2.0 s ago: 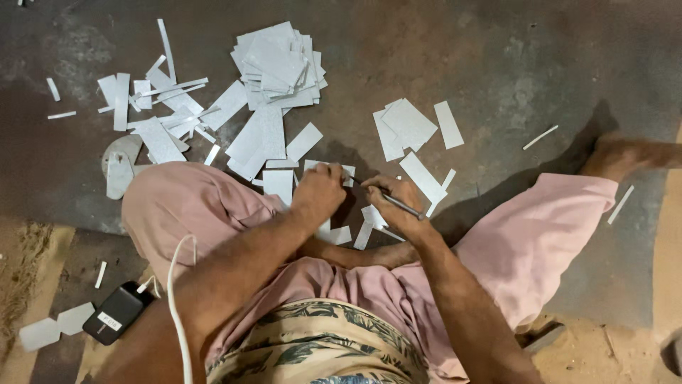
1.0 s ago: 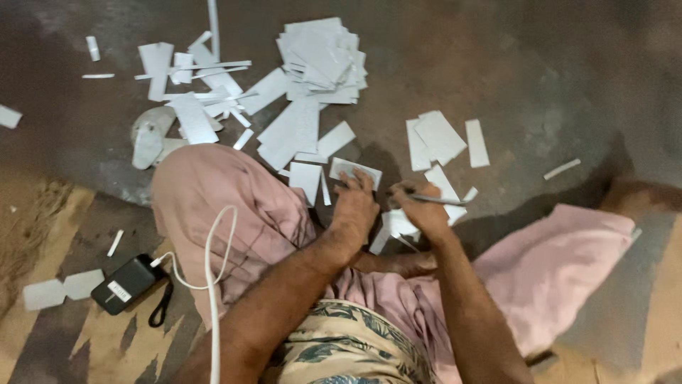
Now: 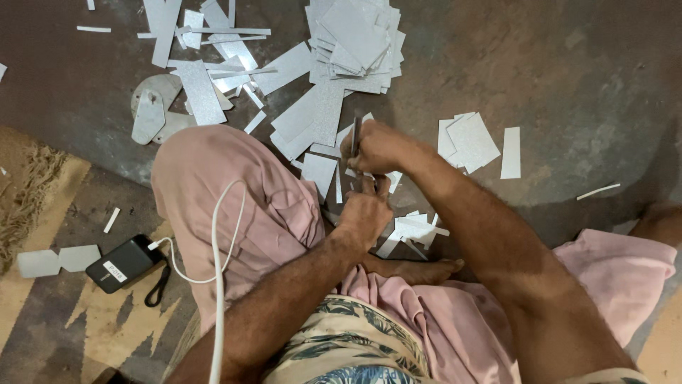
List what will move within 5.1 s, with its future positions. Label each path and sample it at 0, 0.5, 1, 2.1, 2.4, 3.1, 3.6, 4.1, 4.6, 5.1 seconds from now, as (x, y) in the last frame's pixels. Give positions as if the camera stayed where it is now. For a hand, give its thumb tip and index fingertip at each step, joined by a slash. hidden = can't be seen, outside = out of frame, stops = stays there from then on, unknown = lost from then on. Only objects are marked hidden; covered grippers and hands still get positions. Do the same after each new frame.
thin metal scriber: (356, 137) (401, 134) (436, 197) (378, 235) (411, 243) (435, 169) (389, 164) (426, 188) (437, 198) (482, 185)
oval metal template: (371, 172) (368, 171) (378, 178) (390, 182) (389, 181) hidden hidden hidden hidden (402, 170)
rectangular metal plates: (373, 175) (371, 173) (369, 173) (376, 175) (376, 177) (374, 172) (372, 172) (406, 196) (414, 207) (439, 179)
rectangular metal plate: hidden hidden hidden hidden hidden hidden (325, 100) (331, 99) (374, 136) (389, 159)
left hand: (371, 216)/(372, 204) (366, 213)/(371, 196) (364, 207)/(367, 190) (372, 178)/(368, 171) (364, 173)/(358, 168) (355, 144)/(361, 138) (311, 115)/(306, 90) (324, 103)/(319, 95) (375, 134)/(376, 128) (388, 153)/(387, 149)
right hand: (352, 164)/(349, 160) (367, 159)/(362, 156) (398, 180)/(396, 177) (361, 213)/(363, 192) (386, 213)/(380, 201) (426, 177)/(435, 172) (383, 188)/(398, 175) (408, 206)/(428, 200) (415, 211)/(435, 214) (452, 201)/(456, 195)

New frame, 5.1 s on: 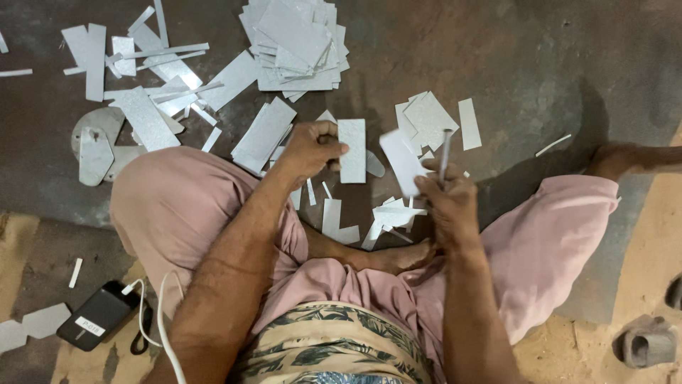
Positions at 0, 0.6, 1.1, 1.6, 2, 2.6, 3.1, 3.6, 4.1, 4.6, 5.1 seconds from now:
thin metal scriber: (444, 158) (400, 160) (398, 167) (384, 165) (368, 141) (339, 115) (314, 28) (351, 179) (359, 233) stops
rectangular metal plates: (404, 161) (380, 155) (376, 158) (359, 155) (343, 147) (312, 108) (305, 30) (302, 32) hidden hidden hidden
rectangular metal plates: hidden hidden hidden hidden hidden hidden hidden (259, 109) (304, 132) (331, 127) (364, 140)
left hand: (350, 145)/(348, 142) (272, 141)/(253, 104) (281, 127)/(277, 112) (320, 135)/(322, 120) (340, 134)/(341, 115) (311, 95)/(299, 62) (284, 121)/(266, 101) (284, 144)/(280, 122) (303, 123)/(301, 118) (329, 124)/(329, 123) (348, 145)/(352, 133)
right hand: (420, 179)/(423, 173) (382, 170)/(385, 173) (379, 174)/(384, 179) (367, 172)/(369, 173) (355, 156)/(355, 151) (326, 144)/(330, 136) (303, 55)/(326, 55) (352, 183)/(362, 177) (423, 130)/(445, 103) (421, 134)/(437, 124) (387, 143)/(386, 138)

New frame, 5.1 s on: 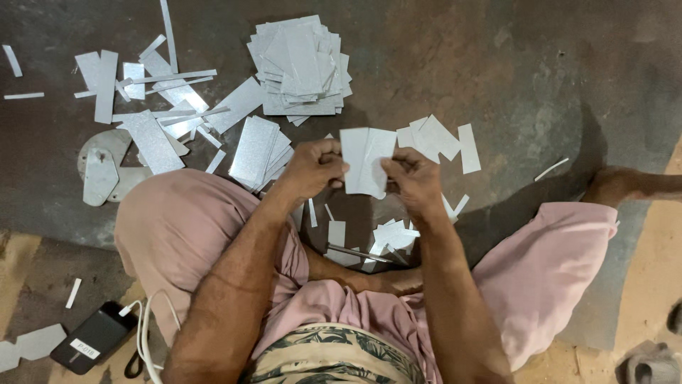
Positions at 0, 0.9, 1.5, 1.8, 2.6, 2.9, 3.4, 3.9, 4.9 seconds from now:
rectangular metal plates: (364, 161) (387, 189) (383, 194) (376, 189) (344, 168) (330, 83) (309, 65) hidden hidden
rectangular metal plates: hidden hidden hidden hidden hidden hidden hidden (312, 154) (352, 185)
left hand: (349, 166)/(353, 154) (256, 148)/(238, 127) (240, 132)/(233, 123) (336, 169)/(338, 168) (341, 144)/(338, 118) (310, 126)/(267, 87) (266, 152)/(262, 120) (311, 147)/(304, 130) (323, 158)/(325, 148)
right hand: (387, 165)/(385, 159) (398, 192)/(398, 185) (397, 196)/(393, 187) (390, 192)/(389, 181) (352, 202)/(350, 170) (343, 128)/(346, 108) (340, 108)/(341, 95) (432, 156)/(453, 138) (357, 191)/(364, 184)

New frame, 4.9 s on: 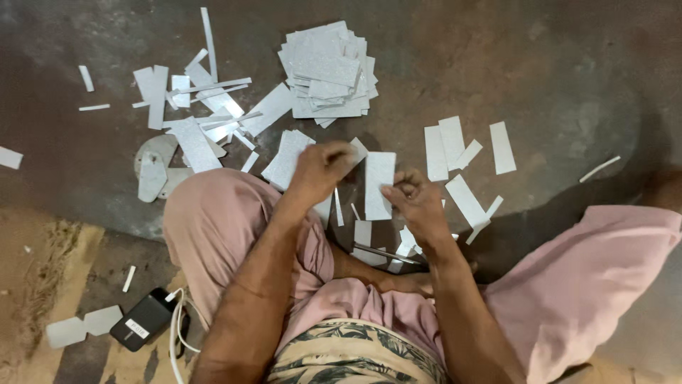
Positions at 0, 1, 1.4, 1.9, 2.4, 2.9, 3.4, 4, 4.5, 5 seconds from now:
rectangular metal plates: (379, 186) (392, 190) (383, 178) (367, 159) (356, 119) (330, 63) (332, 68) hidden hidden hidden
rectangular metal plates: hidden hidden hidden hidden hidden hidden (351, 162) (369, 157) (375, 157) (379, 158)
left hand: (351, 159)/(354, 149) (314, 144)/(316, 134) (379, 175)/(376, 169) (363, 141)/(362, 116) (336, 121)/(319, 92) (305, 156)/(300, 130) (353, 151)/(346, 127) (360, 147)/(361, 145) (366, 147)/(367, 146) (370, 147)/(372, 145)
right hand: (385, 191)/(392, 184) (402, 196)/(406, 187) (394, 179)/(396, 171) (378, 208)/(380, 178) (373, 143)/(368, 143) (340, 78)/(346, 70) (442, 159)/(473, 152) (440, 150)/(469, 118) (424, 154)/(450, 123) (451, 142)/(459, 145)

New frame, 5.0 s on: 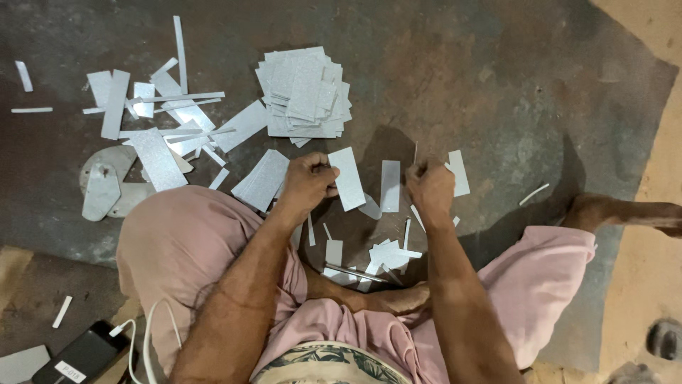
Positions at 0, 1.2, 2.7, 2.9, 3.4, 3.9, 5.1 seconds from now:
rectangular metal plates: (347, 178) (371, 216) (362, 209) (360, 204) (336, 181) (303, 74) (305, 83)
rectangular metal plates: (391, 186) (391, 186) (391, 186) (391, 186) (391, 186) (391, 186) (346, 194)
left hand: (339, 168)/(341, 166) (279, 169)/(267, 148) (358, 209)/(355, 205) (356, 189)/(352, 173) (340, 170)/(336, 144) (276, 180)/(259, 146) (322, 174)/(328, 166)
right hand: (412, 166)/(419, 169) (374, 214)/(376, 210) (368, 206)/(370, 195) (363, 195)/(359, 192) (345, 220)/(344, 194) (317, 106)/(322, 84) (347, 198)/(345, 194)

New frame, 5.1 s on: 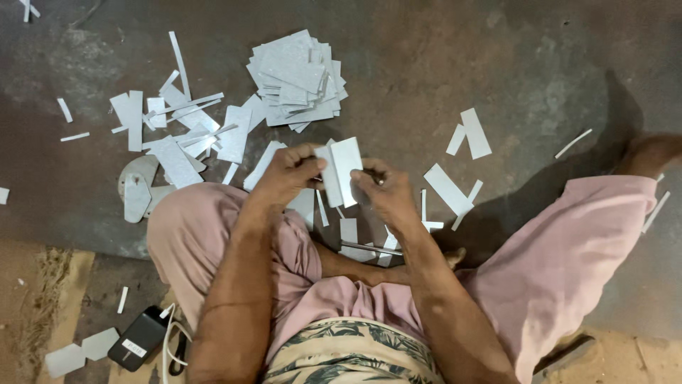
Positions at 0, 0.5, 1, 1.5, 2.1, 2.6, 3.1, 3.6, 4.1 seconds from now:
thin metal scriber: (371, 249) (371, 249) (371, 249) (371, 249) (371, 249) (371, 249) (364, 223) (357, 198) (380, 170)
rectangular metal plates: (346, 171) (389, 162) (408, 174) (347, 164) (331, 156) (324, 94) (298, 78) hidden hidden
left hand: (325, 155)/(332, 147) (285, 173)/(264, 143) (274, 164)/(261, 152) (338, 168)/(335, 161) (323, 141)/(327, 117) (269, 116)/(261, 107) (284, 165)/(278, 139) (270, 148)/(261, 133) (275, 131)/(269, 119)
right hand: (356, 176)/(355, 173) (393, 171)/(399, 162) (410, 182)/(415, 179) (358, 171)/(358, 162) (347, 197)/(348, 176) (339, 109)/(339, 111) (378, 247)/(379, 234) (361, 215)/(367, 194) (373, 188)/(389, 173)

